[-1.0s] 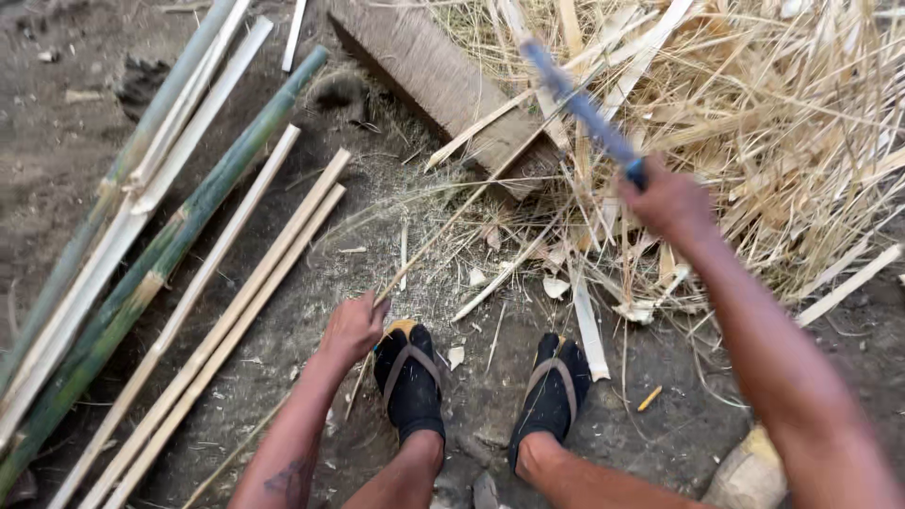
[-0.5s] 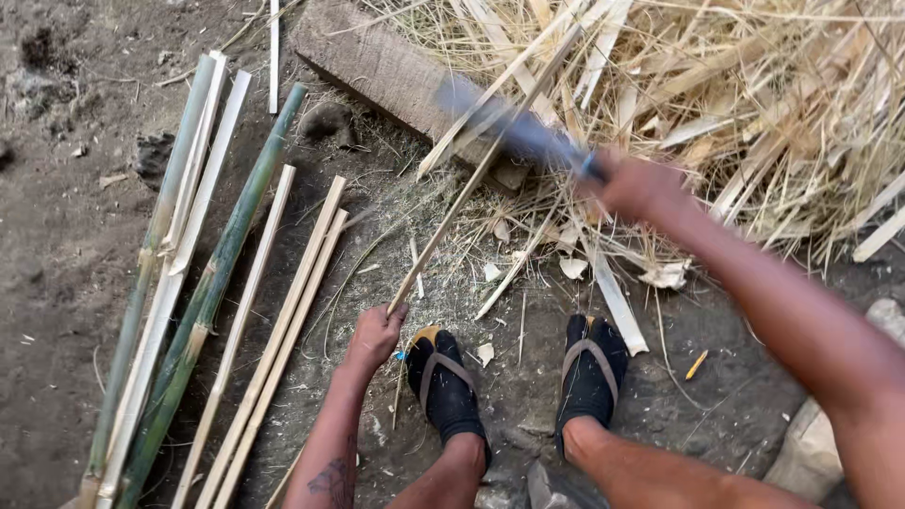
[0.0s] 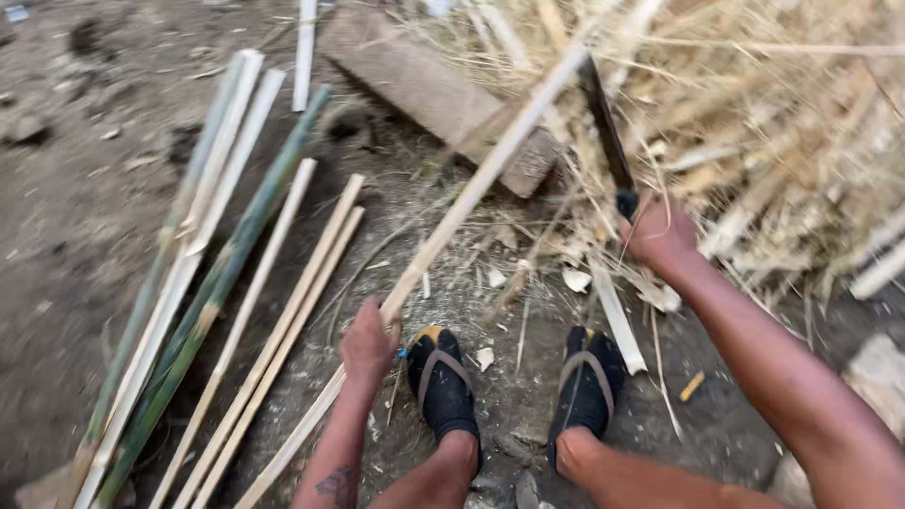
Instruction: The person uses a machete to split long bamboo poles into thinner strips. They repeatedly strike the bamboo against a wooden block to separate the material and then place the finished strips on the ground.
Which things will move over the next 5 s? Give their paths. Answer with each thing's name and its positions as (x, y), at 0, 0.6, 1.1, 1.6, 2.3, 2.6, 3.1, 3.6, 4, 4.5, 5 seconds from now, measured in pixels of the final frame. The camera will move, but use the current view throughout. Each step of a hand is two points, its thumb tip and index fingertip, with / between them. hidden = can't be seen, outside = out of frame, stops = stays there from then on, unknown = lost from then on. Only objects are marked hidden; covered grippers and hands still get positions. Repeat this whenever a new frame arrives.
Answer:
machete: (609, 139) (571, 156) (571, 156) (571, 156) (571, 156) (571, 156) (571, 156) (571, 156) (588, 153) (598, 110) (572, 160)
pale shaved bamboo strip: (421, 263) (370, 363) (296, 401) (224, 437) (281, 341) stops
green-backed bamboo strip: (202, 318) (202, 318) (202, 318) (202, 318) (84, 473) (128, 467) (333, 288) (327, 238) (391, 200) (341, 216) (401, 200)
left hand: (394, 318)/(376, 306) (372, 366)/(371, 361) (244, 452)/(247, 463) (192, 455)/(169, 446) (172, 434)/(159, 434) (193, 436)/(170, 442) (293, 341)/(246, 316) (306, 314)/(292, 313) (409, 206)/(390, 181) (335, 262)/(325, 274) (421, 211)/(407, 212)
right hand: (621, 218)/(650, 196) (517, 189)/(482, 160) (421, 224)/(396, 211) (302, 269)/(289, 237) (291, 349)/(289, 333) (246, 421)/(246, 393) (471, 110)/(466, 101) (579, 196)/(580, 178) (575, 223)/(599, 208) (586, 202)/(606, 171) (561, 230)/(580, 216)

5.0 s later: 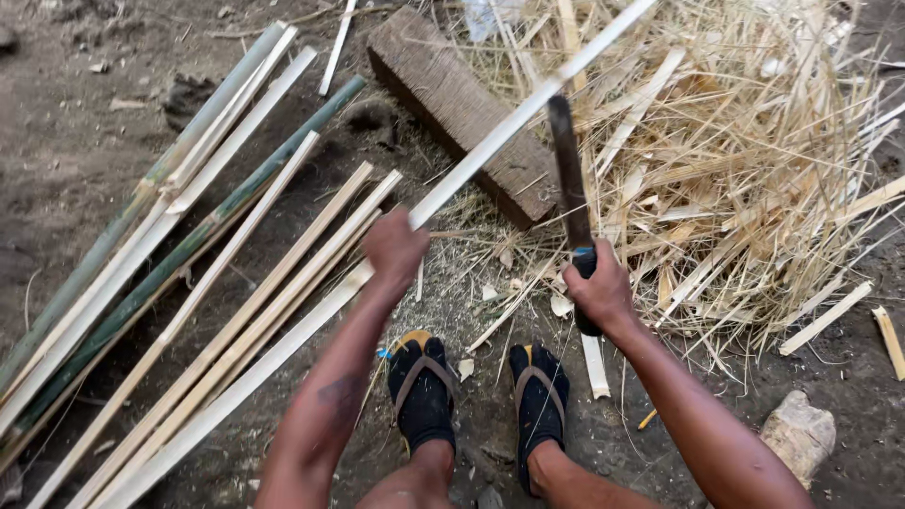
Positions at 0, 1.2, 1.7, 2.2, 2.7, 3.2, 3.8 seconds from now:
machete: (574, 205) (542, 192) (508, 214) (509, 222) (456, 278) (504, 188) (515, 205)
green-backed bamboo strip: (417, 216) (440, 259) (435, 268) (444, 271) (437, 284) (410, 274) (414, 297)
left hand: (432, 229)/(417, 228) (383, 348)/(359, 348) (374, 368)/(356, 363) (374, 378)/(357, 378) (362, 383)/(347, 382) (307, 416)/(289, 413) (303, 428)/(296, 422)
right hand: (569, 269)/(586, 258) (578, 268)/(591, 243) (535, 283)/(558, 282) (549, 290)/(558, 279) (523, 315)/(518, 309) (551, 276)/(557, 254) (585, 279)/(591, 248)

